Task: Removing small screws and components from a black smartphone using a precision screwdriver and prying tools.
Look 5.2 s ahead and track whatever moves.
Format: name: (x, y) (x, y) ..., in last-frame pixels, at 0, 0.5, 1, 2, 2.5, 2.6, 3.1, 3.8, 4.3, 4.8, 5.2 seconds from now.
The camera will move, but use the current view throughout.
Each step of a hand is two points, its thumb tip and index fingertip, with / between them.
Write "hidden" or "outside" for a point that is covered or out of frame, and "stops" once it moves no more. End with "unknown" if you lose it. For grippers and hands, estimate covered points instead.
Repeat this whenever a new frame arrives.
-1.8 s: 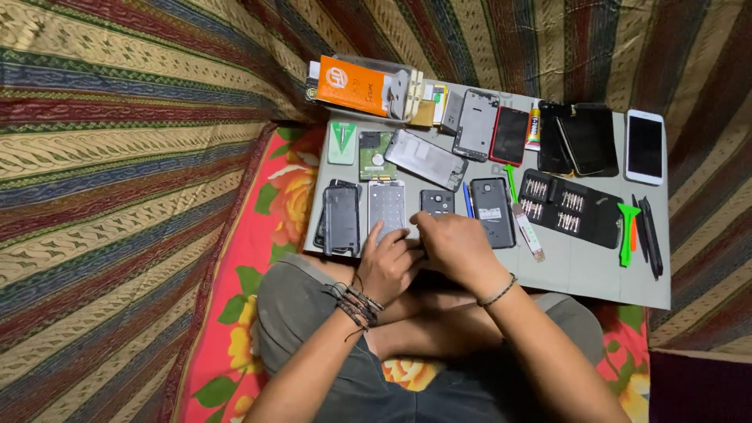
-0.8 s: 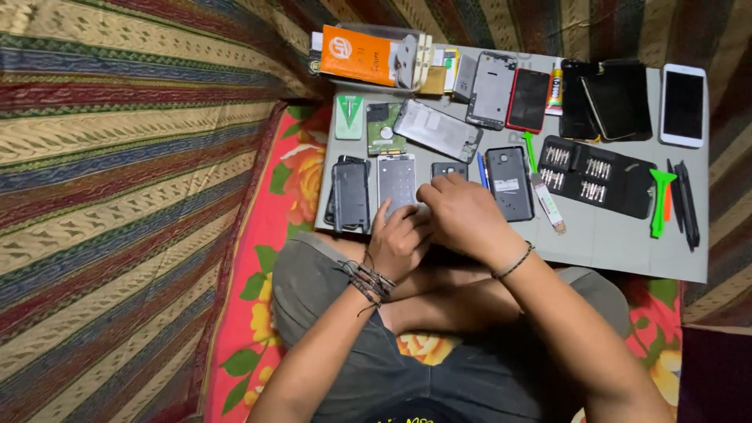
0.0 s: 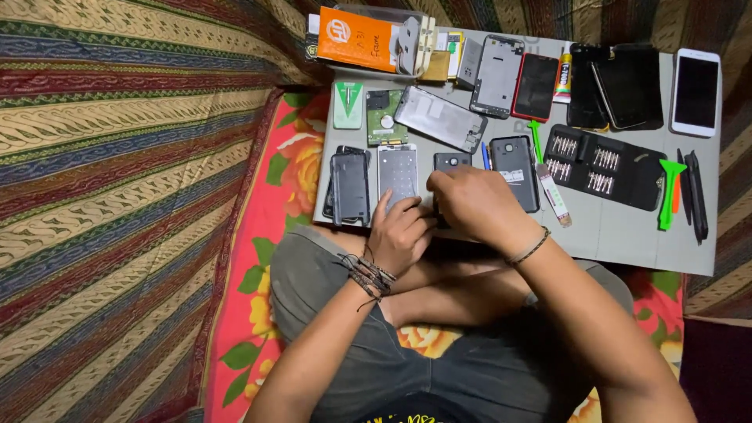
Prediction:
gold precision screwdriver: hidden (470, 194) (490, 200) (588, 207) (528, 215) (505, 223) (496, 230) (489, 230) (487, 232) (484, 230) (482, 229)
left hand: (431, 223)/(433, 223) (438, 225)/(435, 221) (445, 225)/(439, 214) (511, 198)/(512, 181) (439, 228)/(437, 214) (441, 228)/(438, 215) (441, 230)/(431, 211) (460, 265)/(465, 246) stops
right hand: (441, 195)/(442, 188) (468, 195)/(469, 185) (495, 195)/(495, 189) (597, 204)/(599, 201) (532, 215)/(535, 208) (508, 220)/(511, 213) (497, 226)/(494, 217) (492, 230)/(489, 217) (492, 228)/(494, 221) (481, 225)/(472, 210) (486, 224)/(493, 224)

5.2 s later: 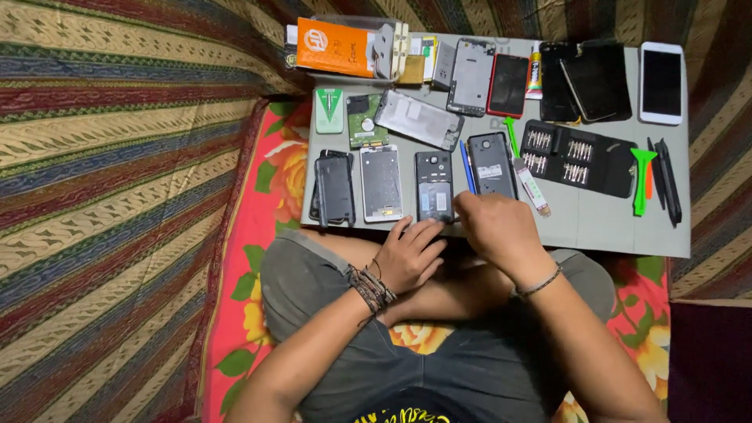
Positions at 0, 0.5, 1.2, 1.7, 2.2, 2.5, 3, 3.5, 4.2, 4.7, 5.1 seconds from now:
gold precision screwdriver: (462, 220) (459, 218) (485, 218) (487, 220) (487, 221) (487, 221) (489, 221) (489, 221) (488, 221) (488, 221) (476, 219)
right hand: (466, 215)/(473, 215) (469, 219)/(472, 215) (488, 219)/(485, 208) (490, 219)/(489, 209) (491, 220)/(491, 209) (492, 219)/(491, 209) (492, 219)/(492, 210) (493, 220)/(493, 211) (493, 220)/(493, 211) (492, 220)/(492, 211) (480, 217)/(477, 208)

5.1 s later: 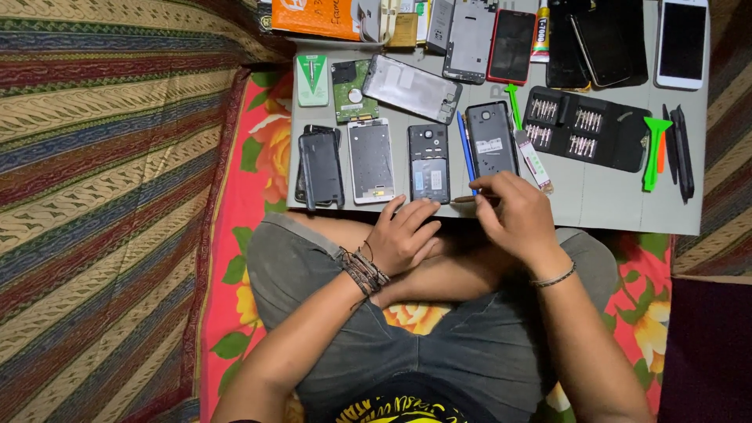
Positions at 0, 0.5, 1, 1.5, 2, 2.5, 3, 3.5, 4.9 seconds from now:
gold precision screwdriver: (472, 199) (456, 199) (458, 199) (471, 199) (464, 199) (471, 198) (492, 196) (516, 194) (426, 205)
left hand: (441, 234)/(439, 222) (442, 235)/(437, 224) (440, 234)/(437, 223) (440, 234)/(439, 221) (441, 235)/(440, 222) (441, 236)/(439, 222) (440, 235)/(439, 221) (483, 190)/(481, 179) (383, 193)/(377, 185)
right hand: (477, 197)/(474, 187) (462, 203)/(459, 191) (466, 199)/(465, 192) (473, 198)/(475, 189) (472, 197)/(473, 185) (473, 207)/(468, 188) (495, 194)/(497, 186) (523, 191)/(524, 186) (427, 206)/(419, 199)

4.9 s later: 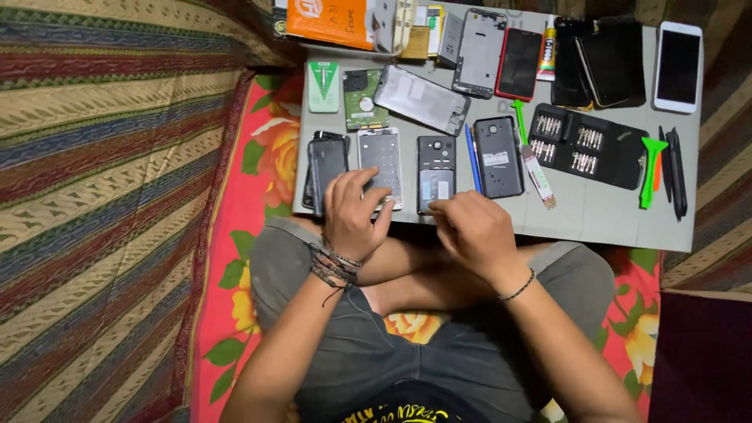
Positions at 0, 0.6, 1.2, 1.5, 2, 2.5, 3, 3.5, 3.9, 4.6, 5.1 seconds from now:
left hand: (394, 198)/(388, 191) (412, 210)/(409, 198) (417, 208)/(410, 195) (413, 208)/(413, 195) (420, 211)/(414, 195) (421, 212)/(414, 196) (419, 212)/(413, 197) (418, 210)/(413, 198) stops
right hand: (440, 213)/(434, 206) (424, 206)/(425, 202) (421, 211)/(425, 209) (432, 215)/(431, 208) (441, 217)/(436, 205) (449, 212)/(445, 206) (441, 209)/(438, 201) (434, 215)/(432, 204) (436, 216)/(435, 203) (442, 224)/(442, 209) (443, 224)/(439, 215)

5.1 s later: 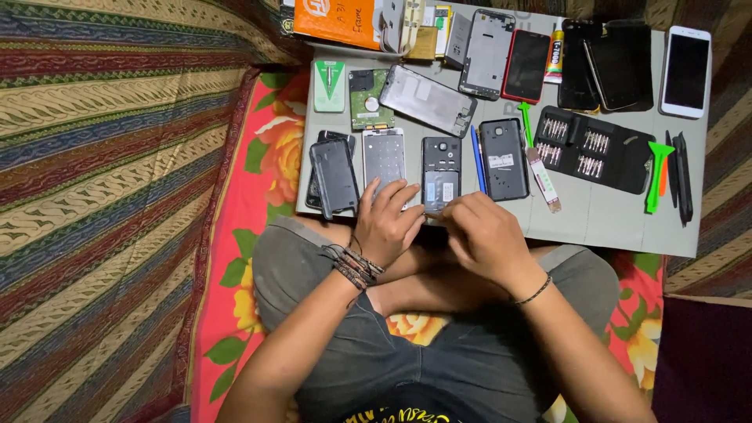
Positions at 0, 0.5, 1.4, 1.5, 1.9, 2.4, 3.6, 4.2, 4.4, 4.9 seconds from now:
gold precision screwdriver: (441, 216) (458, 218) (459, 220) (459, 221) (444, 218) (451, 220) (467, 223) (553, 196) (572, 199) (562, 194)
left hand: (425, 213)/(421, 206) (427, 212)/(420, 207) (429, 213)/(421, 208) (428, 213)/(420, 208) (428, 214)/(419, 209) (428, 215)/(420, 209) (436, 219)/(432, 208) (494, 191)/(486, 186) (508, 181)/(503, 175) (481, 155)/(483, 138)
right hand: (449, 227)/(445, 219) (466, 220)/(461, 215) (467, 222)/(464, 217) (467, 221)/(464, 216) (452, 225)/(447, 217) (462, 221)/(456, 214) (474, 221)/(471, 214) (561, 199)/(561, 193) (578, 201)/(579, 195) (568, 200)/(564, 192)

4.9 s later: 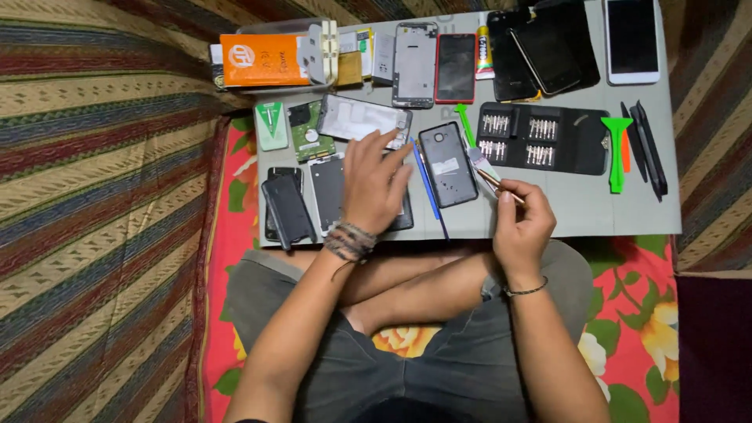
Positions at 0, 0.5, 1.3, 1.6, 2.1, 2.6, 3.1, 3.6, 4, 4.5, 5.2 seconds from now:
gold precision screwdriver: (501, 187) (460, 163) (452, 112) (451, 113) (450, 120) stops
black smartphone with exposed battery bay: (397, 200) (397, 200) (397, 200) (397, 200) (397, 200) (397, 200) (377, 202) (373, 206) (357, 212) (352, 213) (354, 219)
left hand: (410, 164)/(413, 147) (371, 235)/(368, 218) (378, 233)/(376, 219) (381, 228)/(380, 219) (379, 225)/(372, 212) (368, 228)/(358, 211) (362, 256)/(363, 250) (350, 217)/(378, 203) (336, 202)/(365, 188) (333, 210)/(355, 183) (378, 241)/(335, 179)
right hand: (509, 191)/(504, 185) (469, 189)/(455, 174) (471, 123)/(455, 110) (471, 132)/(456, 114) (408, 207)/(406, 202) (387, 220)/(387, 216) (381, 233)/(384, 227) (378, 246)/(377, 235) (376, 253)/(373, 243) (376, 260)/(372, 245) (384, 275)/(383, 253)

